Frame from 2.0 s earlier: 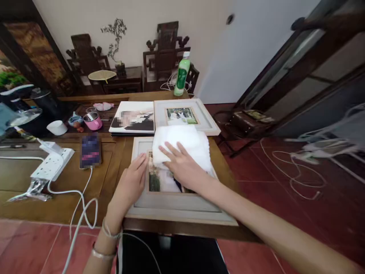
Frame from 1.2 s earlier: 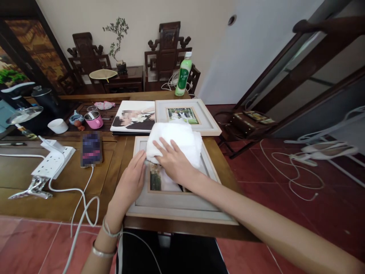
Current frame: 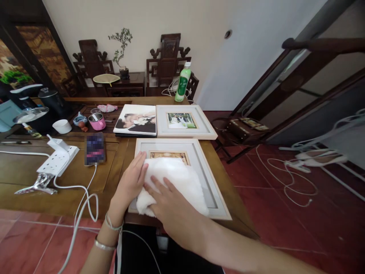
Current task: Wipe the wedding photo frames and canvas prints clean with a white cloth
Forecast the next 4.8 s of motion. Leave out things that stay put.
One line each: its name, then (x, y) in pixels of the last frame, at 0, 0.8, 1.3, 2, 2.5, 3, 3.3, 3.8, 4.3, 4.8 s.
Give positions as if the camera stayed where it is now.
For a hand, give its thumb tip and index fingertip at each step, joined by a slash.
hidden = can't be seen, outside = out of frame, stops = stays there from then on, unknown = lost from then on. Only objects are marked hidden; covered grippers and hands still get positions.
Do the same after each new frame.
white cloth: (172, 185) (200, 201) (233, 207) (155, 138) (186, 142) (224, 179) (220, 202) (200, 152) (206, 190) (170, 162)
left hand: (146, 165)/(147, 154) (139, 171)/(150, 159) (140, 169)/(152, 160) (140, 170)/(151, 159) (139, 172)/(150, 161) (139, 170)/(149, 158) (140, 171)/(151, 159) (139, 171)/(151, 159) (140, 171)/(151, 159) (140, 166)/(146, 153)
right hand: (157, 220)/(147, 207) (173, 223)/(172, 227) (225, 229)/(219, 245) (161, 151)/(145, 150) (190, 156)/(177, 159) (225, 203)/(204, 200) (236, 232)/(207, 228) (191, 169)/(182, 166) (205, 217)/(181, 208) (164, 186)/(151, 180)

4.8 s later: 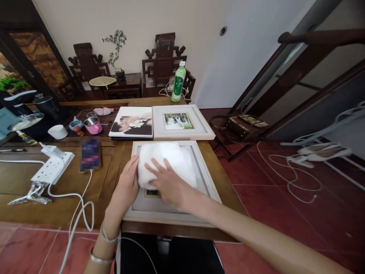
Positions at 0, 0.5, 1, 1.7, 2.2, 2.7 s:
white cloth: (167, 165) (209, 177) (166, 183) (208, 207) (190, 164) (195, 165)
left hand: (135, 171)/(141, 158) (146, 175)/(149, 162) (138, 173)/(140, 156) (137, 175)/(145, 162) (139, 175)/(146, 162) (136, 176)/(145, 162)
right hand: (161, 191)/(148, 185) (207, 201)/(185, 192) (151, 215)/(140, 201) (203, 237)/(180, 231) (209, 190)/(183, 182) (192, 186)/(177, 181)

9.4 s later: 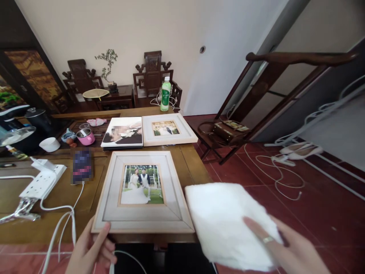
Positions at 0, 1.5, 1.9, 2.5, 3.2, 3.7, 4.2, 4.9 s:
white cloth: (231, 225) (173, 219) (175, 218) (197, 217) (220, 156) (183, 163) (185, 158) (182, 156)
framed green garden wedding photo: (143, 185) (143, 183) (143, 183) (143, 183) (144, 183) (150, 183) (155, 181) (154, 181)
left hand: (111, 224)/(107, 219) (147, 198)/(140, 204) (145, 227)/(147, 201) (166, 191)/(155, 181) (125, 182)/(119, 162) (119, 184)/(125, 170) (123, 190)/(137, 177) (126, 183)/(134, 169)
right hand: (246, 217)/(247, 218) (200, 202)/(205, 195) unknown

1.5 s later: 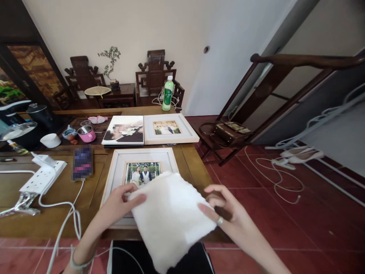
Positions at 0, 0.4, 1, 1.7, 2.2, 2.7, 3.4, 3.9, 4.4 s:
white cloth: (173, 217) (175, 216) (199, 215) (222, 156) (184, 163) (186, 157) (184, 155) (199, 197) (180, 152)
framed green garden wedding photo: (143, 180) (143, 180) (143, 180) (144, 181) (150, 182) (155, 180) stops
left hand: (147, 196)/(140, 202) (145, 224)/(147, 199) (167, 189)/(156, 179) (125, 179)/(120, 160) (120, 181)/(126, 168) (123, 187)/(138, 175) (127, 180)/(135, 166) (125, 181)/(135, 167) (125, 183)/(135, 168)

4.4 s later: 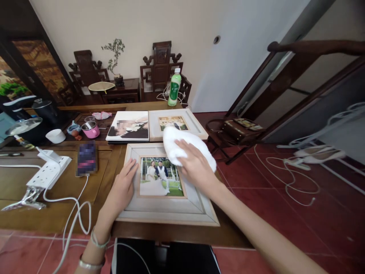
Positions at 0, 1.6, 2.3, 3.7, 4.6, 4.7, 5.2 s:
white cloth: (188, 148) (184, 193) (166, 147) (198, 152) (186, 147) (188, 150) (203, 212)
right hand: (186, 167)/(174, 163) (202, 193)/(174, 190) (169, 161)/(159, 164) (194, 166)/(182, 164) (183, 162)/(172, 159) (181, 165)/(172, 163) (188, 232)/(176, 230)

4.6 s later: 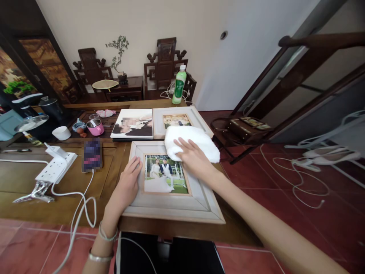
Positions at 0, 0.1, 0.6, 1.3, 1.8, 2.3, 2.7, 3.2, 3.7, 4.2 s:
white cloth: (191, 145) (193, 148) (208, 209) (196, 180) (188, 157) (195, 194) (175, 161) (181, 185) (171, 160) (165, 183)
left hand: (133, 177)/(146, 163) (133, 177)/(145, 163) (134, 177)/(146, 162) (134, 176)/(145, 162) (134, 177)/(145, 162) (134, 176)/(144, 161) (134, 176)/(144, 161) (134, 177)/(144, 162) (140, 173)/(144, 159) (139, 173)/(140, 156)
right hand: (188, 160)/(177, 157) (186, 162)/(176, 160) (193, 229)/(180, 226) (189, 204)/(175, 199) (186, 177)/(169, 171) (186, 220)/(170, 215) (169, 179)/(156, 175) (167, 209)/(158, 207) (165, 177)/(152, 174) (140, 205)/(137, 198)

